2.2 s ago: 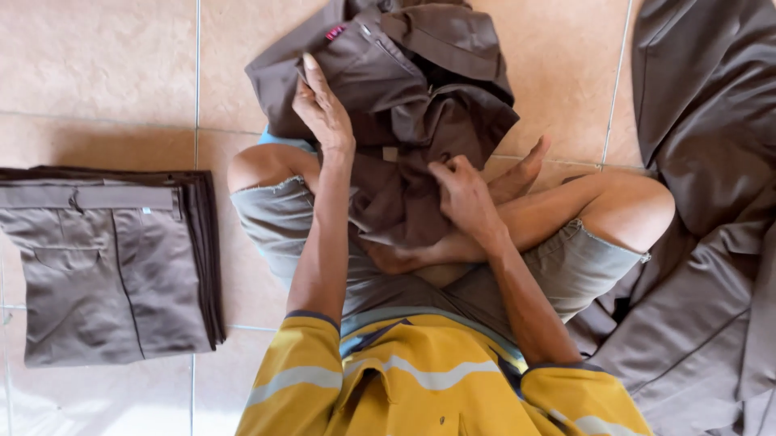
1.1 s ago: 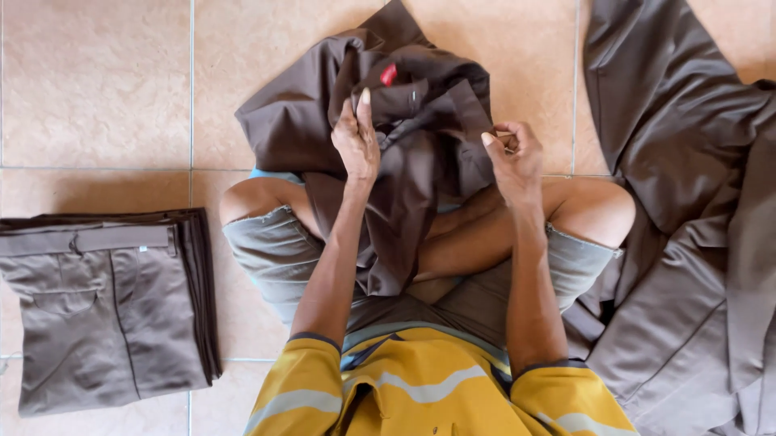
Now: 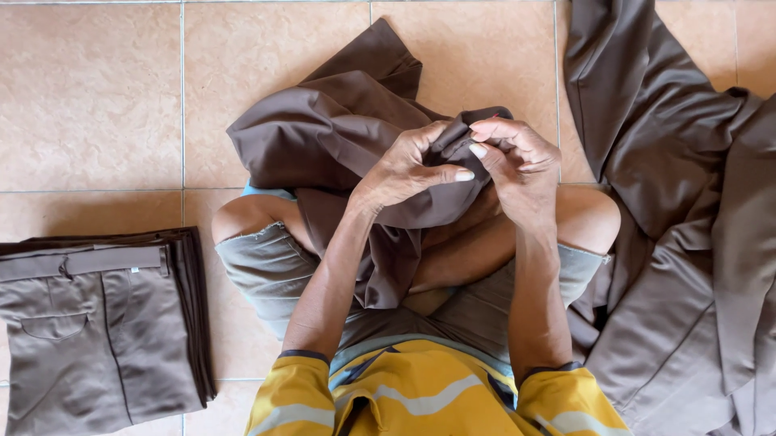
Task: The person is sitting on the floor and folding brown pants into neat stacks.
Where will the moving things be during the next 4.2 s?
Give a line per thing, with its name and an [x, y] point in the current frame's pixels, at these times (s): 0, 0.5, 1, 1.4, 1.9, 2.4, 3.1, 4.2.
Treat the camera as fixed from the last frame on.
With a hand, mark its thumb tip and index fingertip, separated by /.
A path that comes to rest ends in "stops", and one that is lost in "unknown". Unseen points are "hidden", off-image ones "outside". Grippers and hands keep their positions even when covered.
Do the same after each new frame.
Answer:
brown pants: [370, 151] [362, 156] [361, 159] [343, 143] [407, 121] [424, 108] [377, 130] [364, 144]
left hand: [472, 175]/[475, 135] [430, 135]/[446, 135] [437, 142]/[449, 142] [383, 105]/[366, 96] [386, 56]/[385, 32] [251, 131]/[242, 137] [209, 164]/[205, 178] [211, 162]/[213, 172]
right hand: [473, 141]/[477, 127] [454, 156]/[461, 141] [448, 150]/[447, 132] [350, 226]/[339, 202] [369, 169]/[376, 158] [432, 194]/[447, 188] [480, 144]/[501, 111] [466, 144]/[455, 141]

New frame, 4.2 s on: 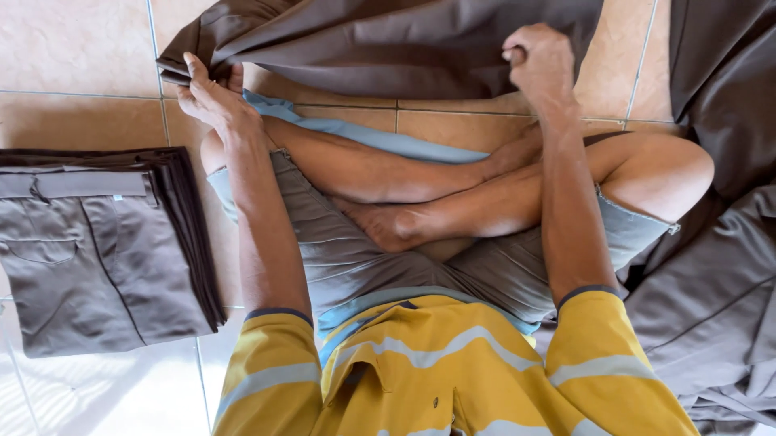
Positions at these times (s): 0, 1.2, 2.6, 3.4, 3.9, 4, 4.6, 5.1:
brown pants: [388, 42] outside [402, 16] [383, 39] [390, 38] [388, 34] [389, 7] outside
left hand: [184, 57]/[190, 71] [176, 55]/[191, 67] [176, 58]/[183, 67] [182, 58]/[186, 63] [180, 62]/[191, 74] [179, 64]/[190, 78] [436, 54]/outside outside
right hand: [521, 50]/[508, 45] outside [544, 71]/[539, 60] [544, 13]/[536, 3] [475, 110]/[477, 105] [495, 86]/[491, 78] [486, 45]/[479, 33] outside

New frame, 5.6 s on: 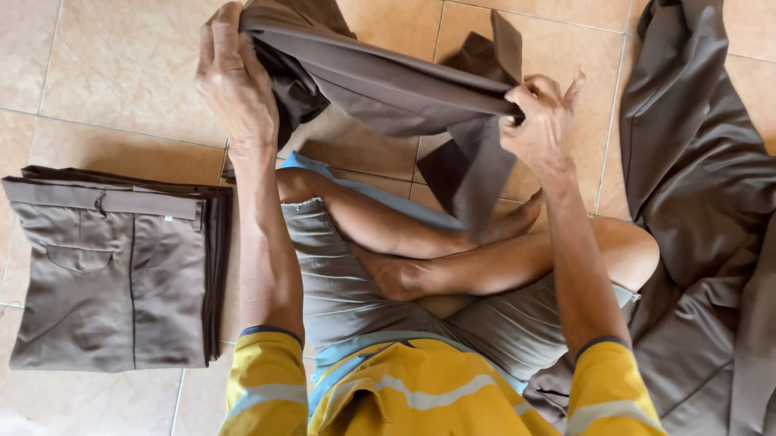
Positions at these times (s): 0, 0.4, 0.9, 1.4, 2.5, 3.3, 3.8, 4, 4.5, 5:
brown pants: [388, 91] [369, 133] [449, 53] [412, 112] [384, 96] [369, 95] [363, 89] [365, 91] [364, 96] [361, 100]
left hand: [234, 26]/outside [259, 50]/[269, 36] [251, 63]/[259, 28] [339, 149]/[348, 139] [343, 147]/[343, 111] [389, 141]/[377, 101] [373, 157]/[370, 125] [373, 158]/[370, 126] [353, 136]/[346, 128] [330, 123]/[322, 118]
right hand: [515, 116]/[510, 102] [464, 198]/[459, 176] [612, 134]/[620, 99] [485, 179]/[491, 164] [538, 155]/[540, 157] [475, 154]/[486, 140] [503, 122]/[512, 126] [512, 112]/[535, 111] [487, 156]/[507, 133] [484, 156]/[507, 139]

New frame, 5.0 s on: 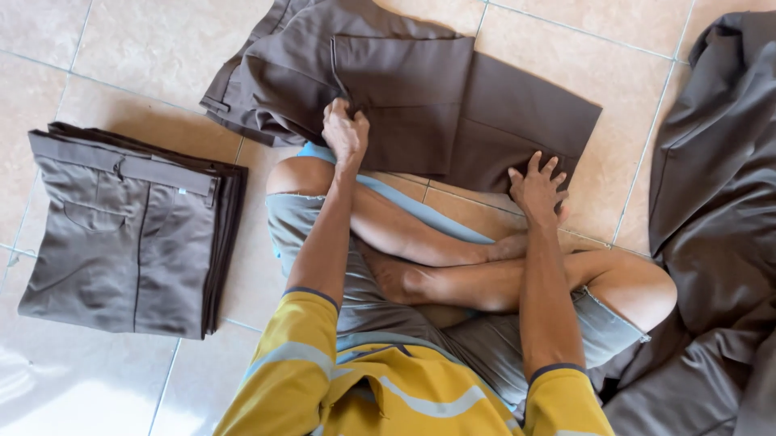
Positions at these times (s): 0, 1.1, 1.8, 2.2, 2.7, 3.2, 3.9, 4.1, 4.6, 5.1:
brown pants: [394, 97] [422, 93] [416, 107] [414, 110] [411, 104] [411, 119] [411, 121] [413, 118] [347, 105] [356, 97]
left hand: [359, 116]/[353, 110] [452, 156]/[440, 150] [362, 130]/[359, 139] [368, 161]/[357, 153] [374, 170]/[350, 142] [393, 177]/[399, 174] [400, 180]/[412, 170] [418, 183]/[417, 177] [433, 190]/[433, 186] [438, 198]/[435, 188]
right hand: [512, 170]/[538, 155] [604, 63]/[625, 35] [551, 171]/[554, 174] [567, 189]/[572, 191] [570, 180]/[583, 179] [580, 176]/[582, 181] [580, 178]/[582, 181] [601, 171]/[609, 174] [486, 41]/[484, 41] [468, 146]/[473, 147]

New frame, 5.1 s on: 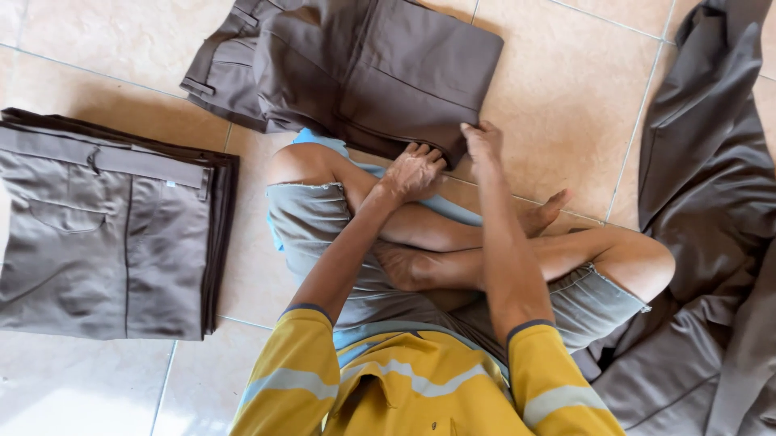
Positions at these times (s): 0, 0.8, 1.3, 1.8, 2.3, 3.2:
brown pants: [352, 73] [411, 83] [417, 77] [407, 81] [404, 85] [433, 77]
left hand: [442, 178]/[438, 168] [413, 145]/[386, 103] [465, 127]/[455, 125] [419, 127]/[413, 127] [408, 123]/[404, 122] [448, 175]/[450, 168]
right hand: [466, 124]/[470, 125] [580, 144]/[595, 152] [587, 145]/[587, 156] [559, 140]/[563, 144] [557, 145]/[558, 147] [469, 50]/[468, 41]

